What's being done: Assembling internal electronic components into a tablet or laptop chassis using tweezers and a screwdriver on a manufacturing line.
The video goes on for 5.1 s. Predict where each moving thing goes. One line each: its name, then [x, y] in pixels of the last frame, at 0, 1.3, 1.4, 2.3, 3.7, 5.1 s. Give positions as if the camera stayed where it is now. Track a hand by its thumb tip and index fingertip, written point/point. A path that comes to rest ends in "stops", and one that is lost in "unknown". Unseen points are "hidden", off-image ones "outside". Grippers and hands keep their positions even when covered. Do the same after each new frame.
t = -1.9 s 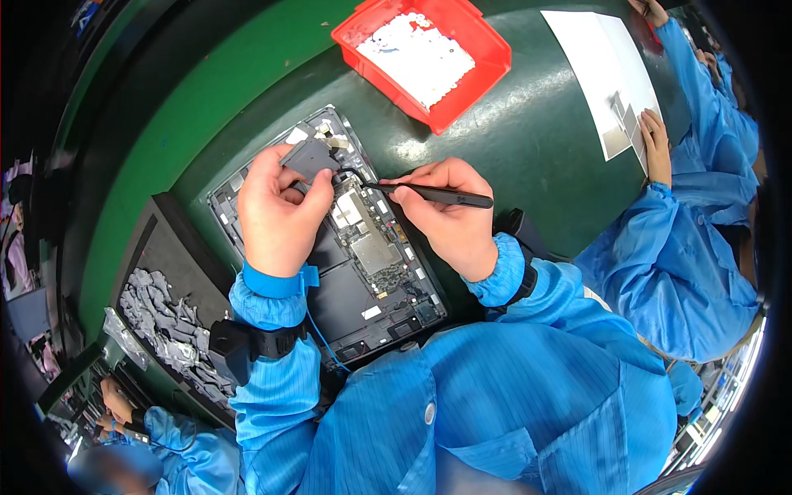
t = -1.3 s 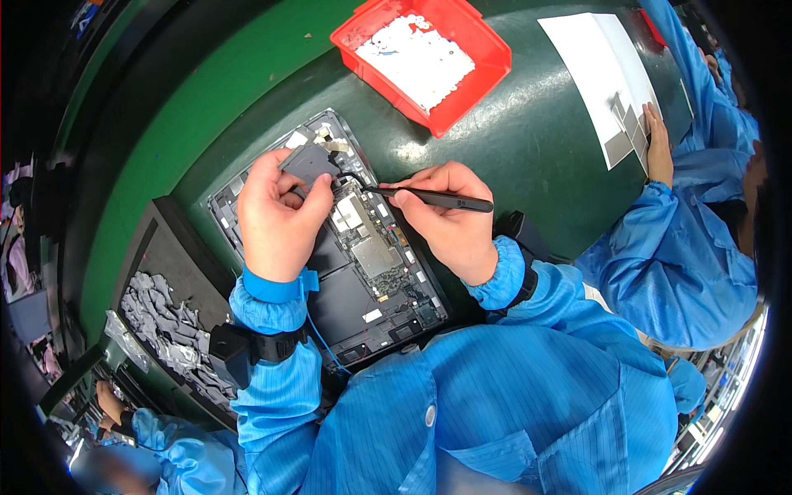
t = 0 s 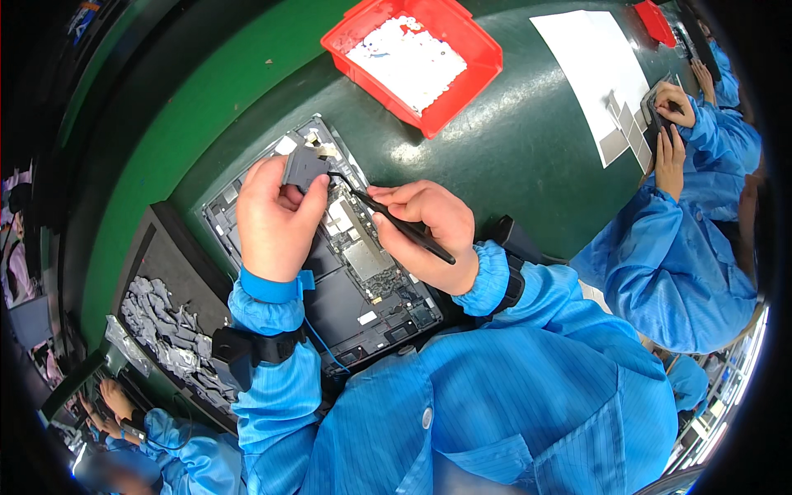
black tweezers: [403, 226] [396, 238] [398, 238] [400, 234] [395, 243] [410, 230]
small gray module with cable: [306, 167] [303, 167] [304, 166] [302, 164] [298, 165] [296, 152]
left hand: [324, 181]/[301, 167] [314, 176]/[300, 163] [316, 179]/[301, 161] [315, 174]/[302, 162] [312, 175]/[296, 159] [319, 187]/[270, 141]
right hand: [379, 220]/[399, 217] [374, 224]/[394, 227] [374, 224]/[397, 227] [374, 223]/[393, 222] [370, 230]/[390, 230] [382, 225]/[402, 213]

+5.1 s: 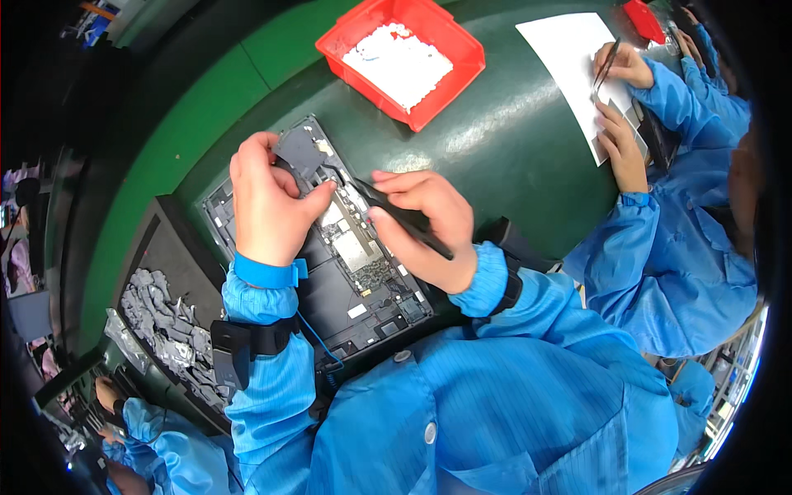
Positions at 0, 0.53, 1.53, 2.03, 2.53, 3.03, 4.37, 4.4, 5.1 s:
black tweezers: [403, 219] [418, 298] [422, 113] [420, 116] [442, 105] [399, 140] [415, 254] [417, 247] [441, 236]
open gray tablet chassis: [319, 245] [319, 247] [179, 87] [136, 138] stops
open gray tablet chassis: hidden outside outside outside [212, 21] [327, 215] [311, 219] stops
left hand: [318, 183]/[274, 138] [263, 153]/[240, 169] [132, 106]/[126, 112] [276, 6]/[263, 22] [126, 71]/[145, 79] [235, 158]/[237, 171] [377, 254]/[371, 245] [377, 254]/[371, 244] [370, 269]/[372, 263]
right hand: [377, 214]/[395, 202] [414, 316]/[404, 302] [409, 114]/[418, 106] [408, 114]/[418, 107] [423, 103]/[435, 103] [380, 137]/[390, 131] [409, 243]/[406, 243] [411, 235]/[410, 237] [407, 251]/[412, 242]

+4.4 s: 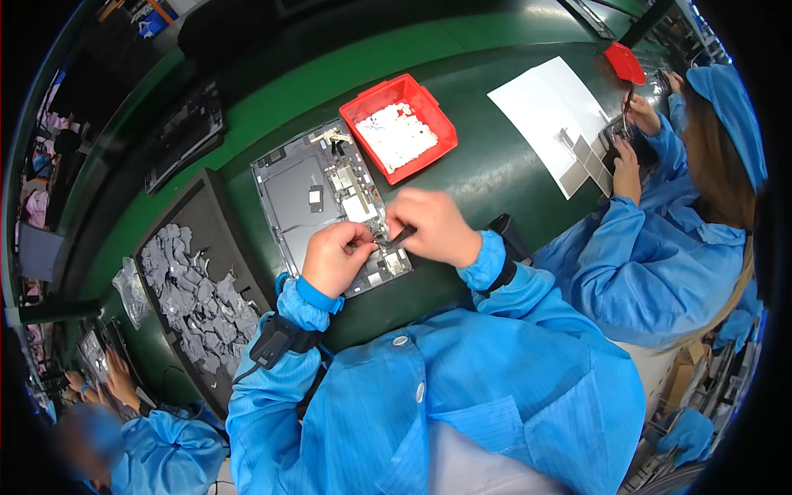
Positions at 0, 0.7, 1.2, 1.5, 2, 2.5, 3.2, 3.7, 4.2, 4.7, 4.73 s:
black tweezers: [401, 236] [417, 223] [418, 243] [416, 250] [414, 259] [426, 253] [414, 269] [408, 231] [376, 215] stops
left hand: [370, 247]/[366, 238] [364, 254]/[366, 247] [361, 256]/[363, 249] [366, 264]/[369, 257] [370, 285]/[379, 270] [368, 279]/[375, 270] [370, 285]/[376, 275] [180, 250]/[178, 243] [210, 263]/[206, 257] [184, 241]/[170, 239] [188, 238]/[174, 236]
right hand: [397, 228]/[396, 227] [393, 231]/[397, 226] [398, 255]/[406, 246] [397, 258]/[405, 251] [395, 262]/[405, 255] [403, 257]/[414, 249] [396, 267]/[404, 261] [386, 242]/[393, 224] [354, 225]/[360, 210] stops

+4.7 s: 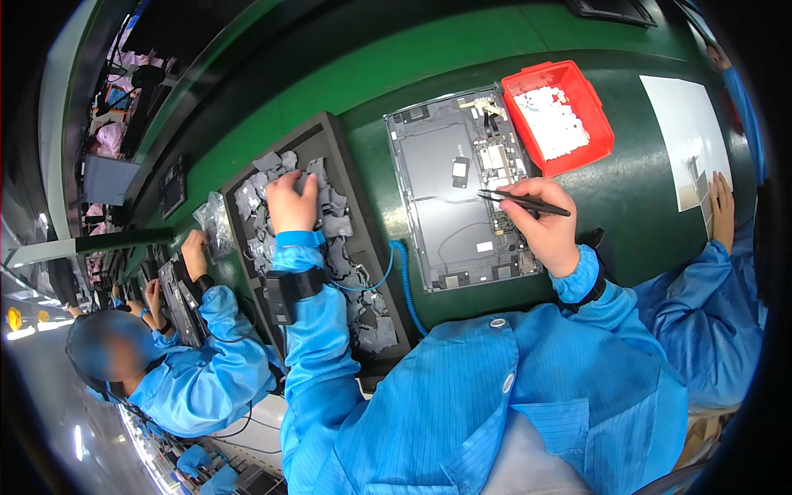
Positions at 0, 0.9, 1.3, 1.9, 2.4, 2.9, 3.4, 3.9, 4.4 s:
black tweezers: [525, 202] [543, 183] [551, 171] [530, 182] [546, 177] stops
small gray module with cable: hidden [263, 179] [373, 128] [460, 115] [464, 116] stops
left hand: [309, 178]/[292, 173] [264, 183]/[260, 186] [360, 120]/[369, 124] [466, 123]/[451, 102] [470, 125]/[455, 105] [469, 123]/[460, 106] [474, 124]/[456, 105] stops
right hand: [503, 205]/[511, 192] [519, 183]/[527, 170] [528, 167]/[541, 160] [510, 175]/[525, 173] [520, 173]/[532, 167] [524, 170]/[534, 166] [522, 169]/[532, 166] stops

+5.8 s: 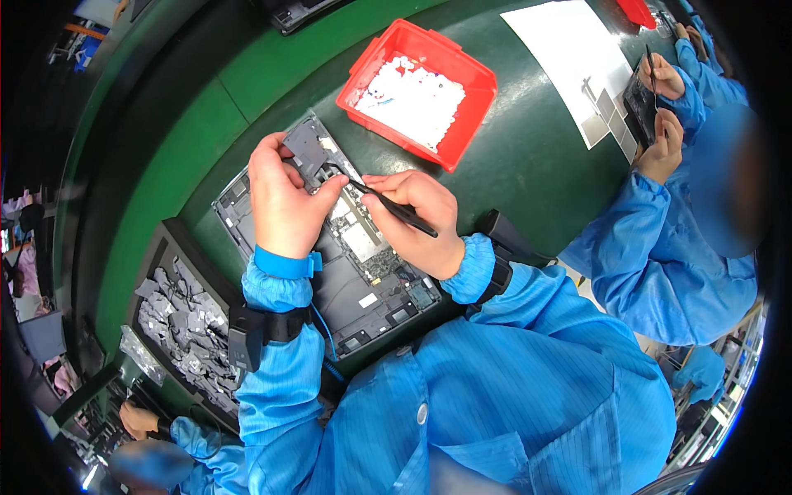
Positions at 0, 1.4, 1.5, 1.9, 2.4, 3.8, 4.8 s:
black tweezers: [395, 208] [441, 146] [406, 156] [423, 151] [415, 149] [440, 259] [410, 278]
open gray tablet chassis: [329, 240] [178, 112] [126, 176] [133, 165] stops
open gray tablet chassis: [303, 10] [303, 10] [303, 10] [303, 10] outside [311, 237] [311, 237]
left hand: [332, 178]/[279, 135] [113, 140]/[129, 165] [79, 224]/[100, 241] [232, 35]/[214, 63] [195, 25]/[213, 39] [365, 261]/[364, 252] [373, 261]/[367, 255]
right hand: [368, 201]/[387, 204] [414, 145]/[436, 126] [381, 156]/[399, 141] [399, 150]/[417, 141] [393, 145]/[412, 137] [408, 241]/[411, 240] [393, 257]/[397, 253]

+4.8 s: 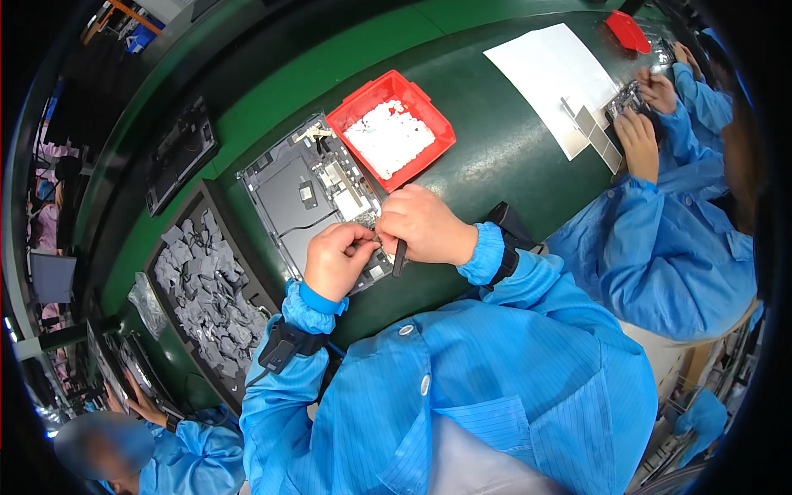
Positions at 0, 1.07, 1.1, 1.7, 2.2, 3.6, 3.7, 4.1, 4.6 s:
black tweezers: [400, 256] [419, 231] [418, 232] [415, 242] [415, 249] [419, 234] [405, 222] [390, 189] [391, 179]
small gray module with cable: hidden hidden hidden hidden hidden hidden hidden [194, 261] [255, 174]
left hand: [371, 244]/[367, 237] [364, 249]/[364, 242] [364, 249]/[364, 243] [367, 255]/[367, 248] [376, 275]/[378, 258] [241, 241]/[239, 224] [204, 251]/[193, 245] [195, 271]/[188, 271] [256, 175]/[257, 165]
right hand: [387, 237]/[390, 232] [405, 245]/[397, 230] [405, 246]/[398, 231] [401, 249]/[398, 238] [399, 253]/[398, 243] [400, 242]/[398, 228] [386, 235]/[383, 218] [373, 201]/[369, 183] [374, 183]/[380, 170]

